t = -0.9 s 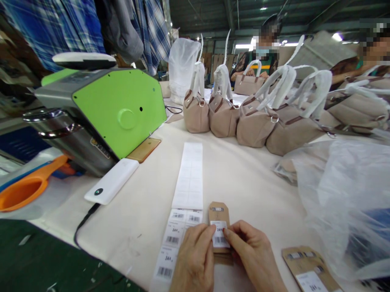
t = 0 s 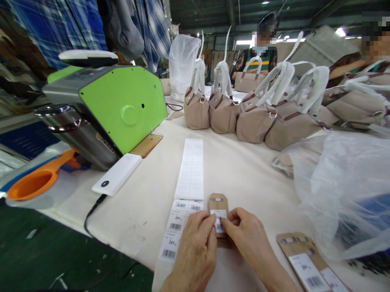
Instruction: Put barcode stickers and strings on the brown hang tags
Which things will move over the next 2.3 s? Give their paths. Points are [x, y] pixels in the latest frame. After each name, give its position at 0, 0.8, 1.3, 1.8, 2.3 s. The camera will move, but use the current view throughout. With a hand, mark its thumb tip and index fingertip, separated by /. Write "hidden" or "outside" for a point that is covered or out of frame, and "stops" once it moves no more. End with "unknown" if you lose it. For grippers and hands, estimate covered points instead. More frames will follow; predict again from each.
white barcode sticker: [219, 221] [213, 219] [217, 220] [223, 223] [320, 275]
brown hang tag: [219, 214] [219, 214] [217, 214] [223, 218] [319, 267]
left hand: [210, 227]/[218, 217] [210, 228]/[220, 224] [208, 223]/[211, 209] [211, 224]/[214, 203] [203, 234]/[211, 221]
right hand: [224, 220]/[227, 226] [228, 237]/[216, 218] [222, 206]/[220, 195] [229, 210]/[227, 200] [320, 235]/[314, 232]

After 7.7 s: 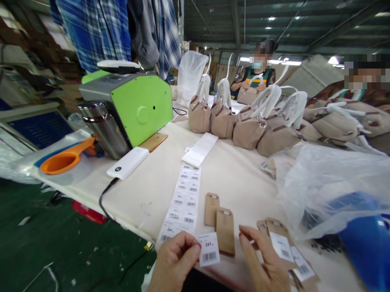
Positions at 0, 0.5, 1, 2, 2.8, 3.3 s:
white barcode sticker: [208, 249] [229, 246] [227, 237] stops
left hand: [201, 243]/[197, 255] [221, 241]/[219, 249] [214, 228]/[216, 237] [215, 228]/[219, 234] [216, 227]/[220, 232] [216, 228]/[221, 230]
right hand: [241, 238]/[237, 229] [237, 242]/[234, 246] [232, 230]/[232, 241] [230, 229]/[230, 240] [233, 229]/[233, 240] [232, 230]/[237, 237]

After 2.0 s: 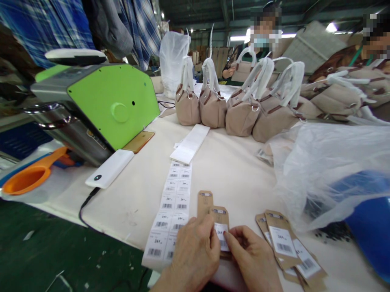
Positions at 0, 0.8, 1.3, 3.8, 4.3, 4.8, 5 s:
white barcode sticker: [221, 237] [222, 236] [222, 236] hidden hidden [341, 262] [302, 256]
brown hang tag: [220, 228] [220, 228] [220, 228] hidden hidden [344, 254] [300, 249]
right hand: [224, 230]/[225, 242] [227, 230]/[229, 242] [227, 230]/[233, 237] outside/[368, 142] unknown

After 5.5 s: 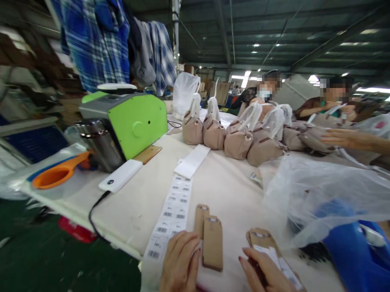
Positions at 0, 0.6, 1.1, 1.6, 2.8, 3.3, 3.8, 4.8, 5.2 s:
long strip of barcode stickers: [179, 199] [175, 206] [174, 212] [175, 213] [177, 203] stops
white barcode sticker: hidden hidden hidden hidden outside [193, 282] [211, 258] [212, 242] [212, 242]
left hand: [189, 251]/[197, 241] [149, 268]/[145, 259] outside outside [157, 291]/outside [188, 275]/[179, 290] [202, 253]/[198, 263] [200, 266]/[208, 257] [200, 266]/[207, 256]

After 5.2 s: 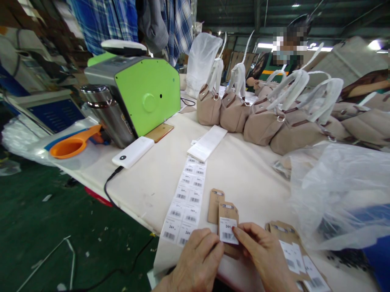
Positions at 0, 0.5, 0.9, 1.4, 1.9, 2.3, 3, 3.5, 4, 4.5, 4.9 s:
right hand: [233, 226]/[233, 237] [232, 227]/[232, 236] [232, 226]/[231, 236] [233, 226]/[234, 236] [232, 225]/[233, 236] [232, 225]/[232, 236] [232, 226]/[232, 237] [233, 226]/[238, 229] [232, 215]/[240, 224] [229, 217]/[229, 198] [234, 218]/[227, 212]

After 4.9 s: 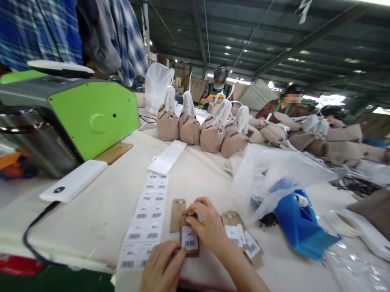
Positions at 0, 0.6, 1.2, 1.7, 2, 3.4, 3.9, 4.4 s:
white barcode sticker: [190, 238] [234, 236] stops
brown hang tag: [190, 232] [232, 230] stops
left hand: [172, 259]/[183, 250] [175, 258]/[182, 244] [121, 287]/[117, 273] [132, 287]/[145, 267] [136, 280]/[147, 265] [161, 257]/[161, 275] [174, 265]/[168, 280] [168, 255]/[174, 246]
right hand: [191, 219]/[185, 215] [240, 209]/[236, 204] [157, 266]/[152, 253] [145, 272]/[137, 258] [138, 269]/[133, 261] unknown

